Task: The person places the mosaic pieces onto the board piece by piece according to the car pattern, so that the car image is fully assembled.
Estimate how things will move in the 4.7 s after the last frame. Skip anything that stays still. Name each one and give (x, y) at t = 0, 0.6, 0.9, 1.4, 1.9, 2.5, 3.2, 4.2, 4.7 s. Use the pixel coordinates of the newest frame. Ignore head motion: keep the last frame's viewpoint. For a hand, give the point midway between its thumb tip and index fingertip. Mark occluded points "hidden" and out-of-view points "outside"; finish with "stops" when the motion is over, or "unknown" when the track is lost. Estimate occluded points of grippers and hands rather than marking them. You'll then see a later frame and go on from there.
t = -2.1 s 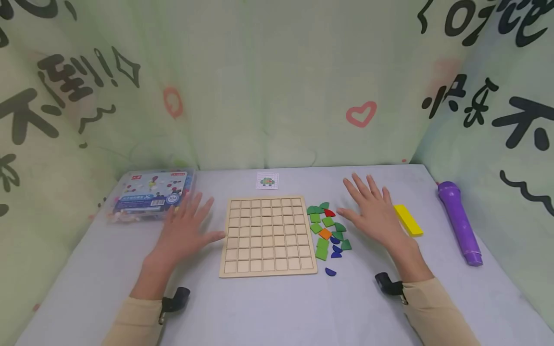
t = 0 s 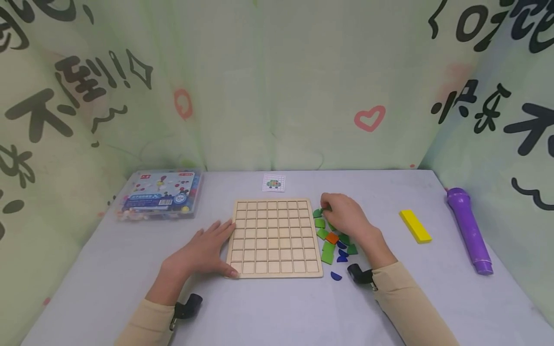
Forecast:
dark green quarter-circle tile: (325, 211) (295, 212) (278, 215) (263, 221) (262, 224) (259, 227) (260, 222) stops
right hand: (328, 210) (299, 210) (284, 213) (270, 217) (271, 221) (273, 223) (267, 221) (276, 223) (278, 223)

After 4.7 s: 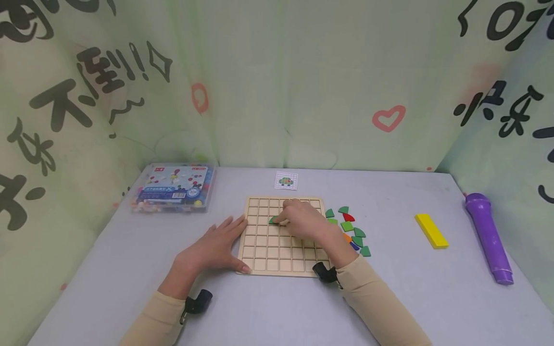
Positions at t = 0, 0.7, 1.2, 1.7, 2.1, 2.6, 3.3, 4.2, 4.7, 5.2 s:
light green square tile: (333, 222) (333, 222) (333, 222) (333, 222) (333, 222) (332, 221) (290, 217) (284, 220) stops
right hand: (290, 221) (322, 213) (337, 211) (335, 211) (338, 220) (340, 220) (298, 214) (300, 215) (329, 209) (334, 211)

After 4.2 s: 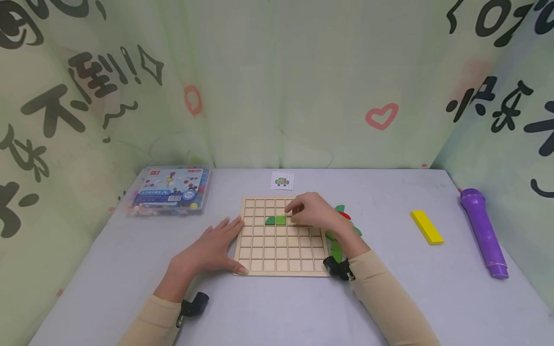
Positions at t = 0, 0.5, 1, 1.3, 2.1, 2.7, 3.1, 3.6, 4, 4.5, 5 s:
dark green quarter-circle tile: (325, 212) (325, 212) (325, 212) (326, 214) (312, 211) (290, 217) stops
right hand: (296, 215) (325, 208) (330, 209) (333, 214) (318, 210) (298, 216) (295, 221) (312, 211) (338, 201) (348, 207) (341, 203)

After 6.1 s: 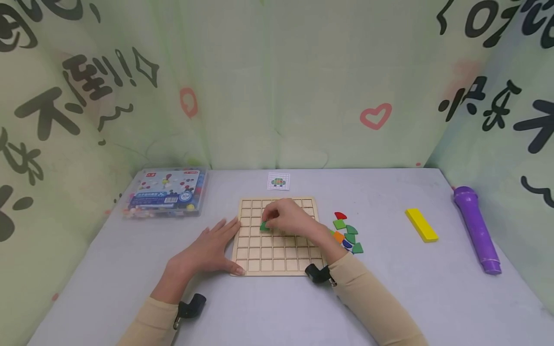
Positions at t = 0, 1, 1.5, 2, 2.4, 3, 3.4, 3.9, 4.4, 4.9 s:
light green square tile: (328, 233) (328, 233) (328, 233) (328, 233) (328, 233) (328, 233) (327, 228) (304, 220) (278, 228) (267, 229)
right hand: (273, 224) (264, 230) (275, 226) (301, 222) (326, 227) (333, 232) (333, 228) (309, 218) (286, 225) (274, 228)

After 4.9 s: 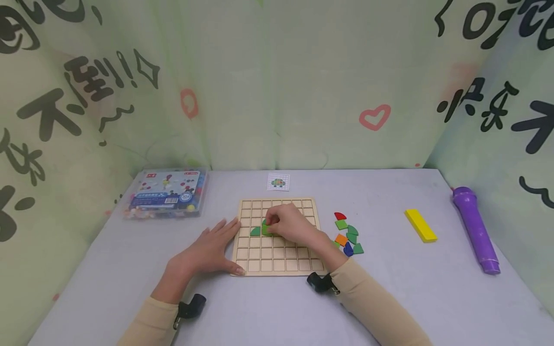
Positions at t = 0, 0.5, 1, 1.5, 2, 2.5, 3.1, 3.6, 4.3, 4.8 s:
orange square tile: (341, 240) (341, 240) (341, 240) (341, 240) (341, 240) (341, 240) (343, 241) (338, 237) (336, 234) (324, 225)
right hand: (274, 228) (273, 228) (282, 227) (318, 223) (343, 233) (343, 237) (346, 238) (346, 231) (342, 234) (329, 225)

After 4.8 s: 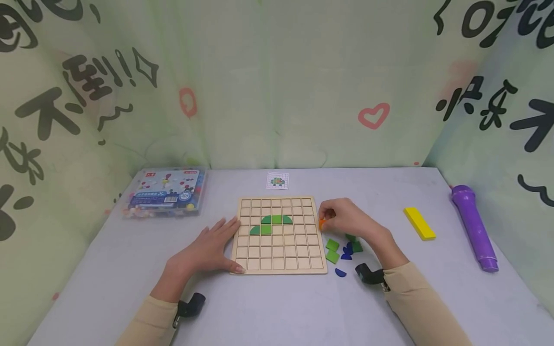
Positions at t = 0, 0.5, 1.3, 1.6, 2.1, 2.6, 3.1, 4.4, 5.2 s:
orange square tile: (323, 224) (288, 225) (277, 229) stops
red quarter-circle tile: (338, 214) (338, 214) (338, 214) (338, 214) (338, 214) (338, 213) (326, 212) (287, 230) (288, 229)
right hand: (328, 224) (295, 220) (290, 226) (312, 213) (335, 205) (343, 213) (333, 211) (294, 228) (340, 217)

